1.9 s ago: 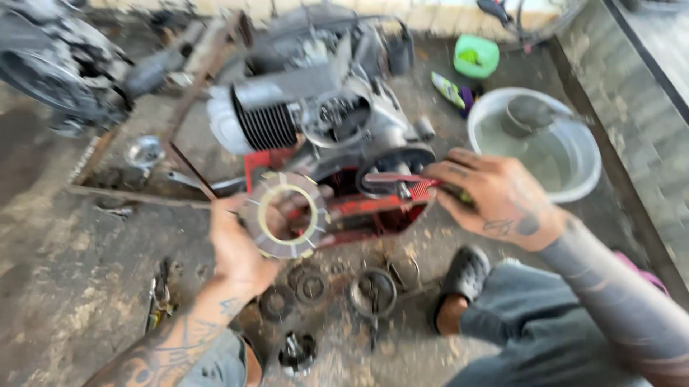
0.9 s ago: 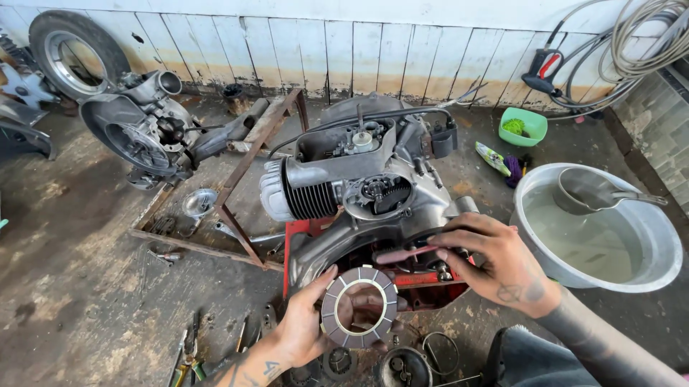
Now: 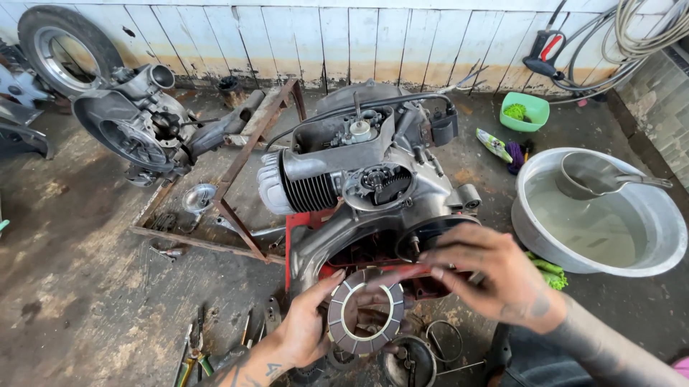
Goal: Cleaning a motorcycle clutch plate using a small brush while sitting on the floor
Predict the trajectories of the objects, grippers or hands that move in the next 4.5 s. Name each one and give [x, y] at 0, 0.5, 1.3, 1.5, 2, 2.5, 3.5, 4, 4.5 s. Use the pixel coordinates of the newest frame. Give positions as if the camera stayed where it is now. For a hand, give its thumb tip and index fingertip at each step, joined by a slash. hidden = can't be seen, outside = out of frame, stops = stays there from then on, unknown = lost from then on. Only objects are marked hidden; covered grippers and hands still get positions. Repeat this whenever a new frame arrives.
ring-shaped clutch friction plate: [365, 312] [363, 314] [367, 326] [368, 324] [375, 330] [383, 338] [363, 307] [336, 283] [333, 279]
small red-handled brush: [418, 270] [427, 267] [437, 265] [437, 257] [424, 265] [414, 271] [400, 303] [405, 286] [416, 270]
left hand: [338, 272]/[381, 284] [335, 264]/[396, 281] [338, 271]/[383, 292] [352, 277]/[403, 309] [360, 282]/[406, 285] [374, 292]/[420, 302] [336, 273]/[383, 276] [303, 257]/[347, 249] [296, 254]/[349, 243]
right hand: [439, 273]/[425, 263] [444, 274]/[430, 267] [445, 274]/[426, 270] [447, 265]/[431, 257] [437, 275]/[418, 265] [421, 280]/[407, 271] [409, 314]/[395, 307] [416, 295]/[401, 289] [424, 277]/[412, 270]

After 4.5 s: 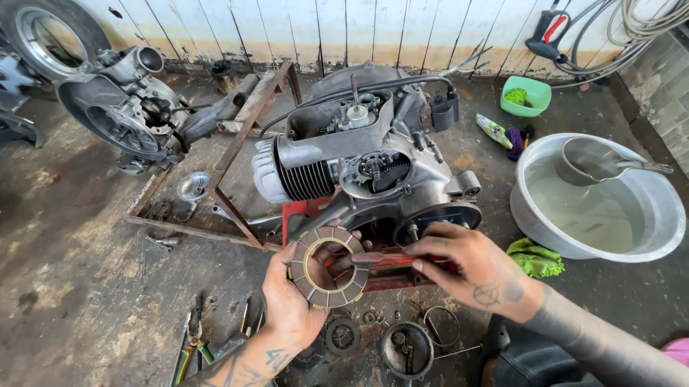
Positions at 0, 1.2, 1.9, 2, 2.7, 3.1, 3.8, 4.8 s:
ring-shaped clutch friction plate: [329, 268] [337, 275] [352, 295] [353, 297] [358, 296] [356, 297] [364, 306] [369, 321]
small red-handled brush: [413, 258] [429, 246] [425, 268] [433, 247] [431, 261] [437, 252] [433, 261] [436, 248]
left hand: [291, 243]/[345, 231] [302, 249]/[352, 230] [320, 259]/[358, 260] [323, 259]/[370, 264] [330, 251]/[372, 271] [324, 254]/[368, 275] [337, 255]/[389, 277] [353, 264]/[403, 306]
right hand: [421, 265]/[410, 258] [436, 257]/[418, 244] [432, 280]/[413, 270] [440, 257]/[424, 248] [436, 270]/[422, 263] [445, 261]/[428, 249] [439, 273]/[422, 263] [441, 260]/[425, 248]

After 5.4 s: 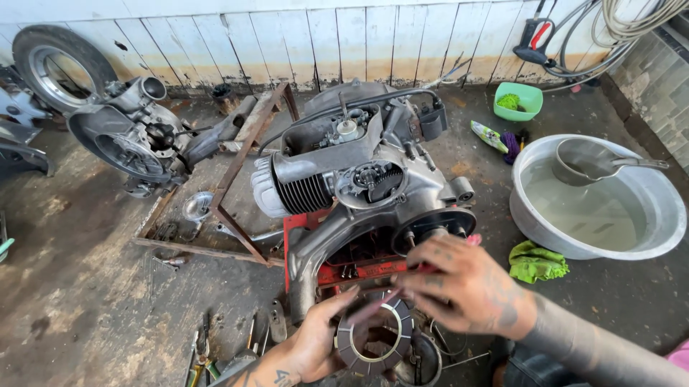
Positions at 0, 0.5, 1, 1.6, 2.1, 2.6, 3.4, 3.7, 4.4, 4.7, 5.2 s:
ring-shaped clutch friction plate: [375, 331] [366, 308] [327, 284] [317, 277] [316, 278] [315, 276] [317, 279] [320, 280] [325, 282] [331, 290] [346, 303]
small red-handled brush: [407, 283] [399, 283] [387, 298] [390, 301] [375, 336] [390, 281] [387, 308] [394, 301] [411, 257] [417, 258] [424, 259]
left hand: [349, 288]/[381, 295] [338, 280]/[381, 282] [299, 275]/[325, 242] [286, 267]/[308, 237] [285, 265]/[303, 235] [280, 262]/[302, 233] [279, 261]/[311, 234] [280, 261]/[318, 230] [289, 260]/[334, 248] [297, 261]/[345, 251] [316, 271]/[363, 267]
right hand: [413, 292]/[397, 280] [409, 290]/[395, 282] [401, 312]/[384, 298] [397, 314]/[385, 302] [384, 352]/[376, 339] [393, 292]/[388, 282] [393, 320]/[384, 312] [396, 310]/[385, 300] [421, 261]/[409, 249] [422, 263]/[408, 251] [427, 265]/[412, 255]

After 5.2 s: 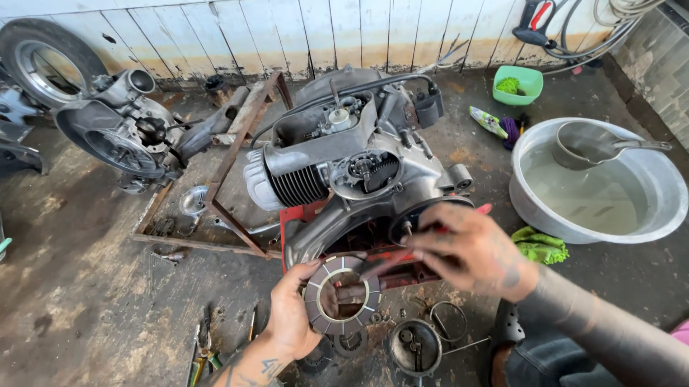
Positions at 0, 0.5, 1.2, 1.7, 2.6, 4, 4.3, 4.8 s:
ring-shaped clutch friction plate: [342, 295] [352, 304] [359, 318] [359, 307] [362, 307] [361, 306] [345, 287] [333, 277]
small red-handled brush: [420, 248] [410, 260] [414, 252] [400, 252] [385, 282] [382, 270] [377, 272] [370, 288]
left hand: [311, 263]/[358, 257] [329, 272]/[361, 275] [338, 272]/[376, 293] [340, 271]/[386, 271] [339, 274]/[362, 279] [334, 268]/[364, 278] [310, 247]/[357, 244] [307, 249]/[346, 232]
right hand: [423, 254]/[408, 245] [419, 265]/[399, 255] [416, 257]/[403, 251] [405, 258]/[390, 251] [385, 291]/[371, 285] [390, 275]/[373, 265] [379, 280]/[366, 273] [380, 296]/[362, 286]

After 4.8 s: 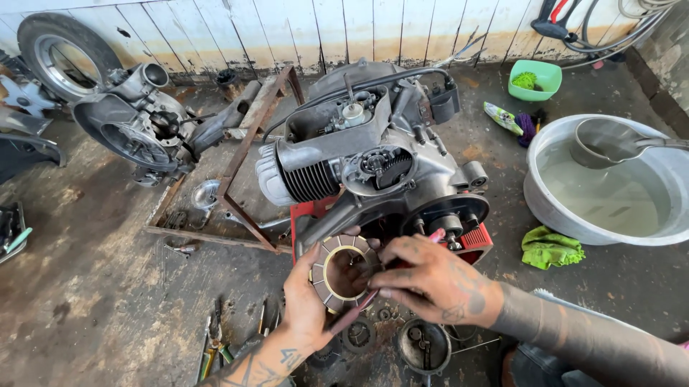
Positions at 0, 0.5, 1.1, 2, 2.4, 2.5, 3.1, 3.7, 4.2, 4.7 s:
ring-shaped clutch friction plate: [344, 274] [352, 276] [340, 269] [330, 267] [330, 271] [329, 270] [348, 280] [347, 284] [351, 288] [363, 304]
small red-handled brush: [382, 286] [391, 277] [397, 281] [401, 270] [415, 246] [418, 242] [423, 246] [426, 241] [429, 228] [420, 249]
left hand: [319, 245]/[358, 229] [325, 248]/[364, 234] [304, 245]/[352, 226] [290, 249]/[339, 221] [290, 249]/[341, 224] [288, 245]/[344, 224] [316, 248]/[367, 240] [314, 251]/[364, 251] [320, 253]/[383, 255] [339, 265]/[366, 266]
right hand: [392, 294]/[374, 284] [397, 284]/[380, 275] [402, 287]/[389, 278] [407, 278]/[391, 268] [421, 250]/[407, 240] [422, 249]/[408, 239] [427, 250]/[413, 243] [428, 249]/[415, 241] [434, 237]/[417, 225] [424, 253]/[408, 243]

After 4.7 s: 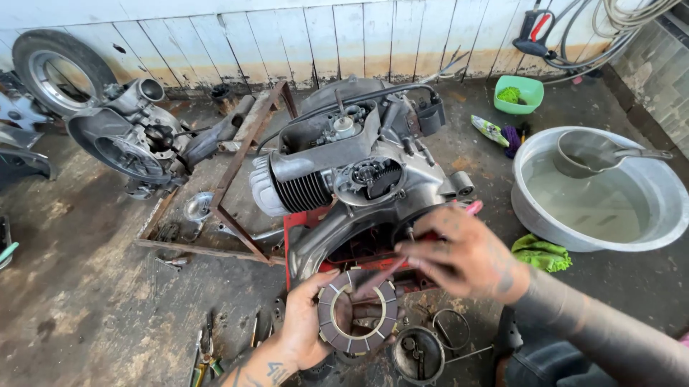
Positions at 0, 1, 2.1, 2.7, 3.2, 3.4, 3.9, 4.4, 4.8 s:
ring-shaped clutch friction plate: [357, 312] [363, 316] [366, 316] [363, 311] [364, 313] [366, 314] [355, 299] [370, 295] [346, 304]
small red-handled brush: [411, 256] [406, 265] [398, 263] [397, 261] [398, 256] [385, 280] [385, 285] [404, 272] [412, 248]
left hand: [333, 273]/[360, 275] [345, 281]/[374, 283] [341, 277]/[378, 283] [344, 275]/[355, 304] [347, 278]/[364, 285] [343, 280]/[365, 291] [328, 265]/[359, 265] [355, 273]/[377, 271] [329, 281]/[338, 275]
right hand: [415, 259]/[400, 251] [409, 274]/[394, 265] [400, 268]/[391, 257] [397, 268]/[391, 260] [398, 262]/[390, 252] [390, 284]/[380, 274] [386, 293]/[380, 284] [413, 283]/[407, 272] [420, 256]/[417, 246]

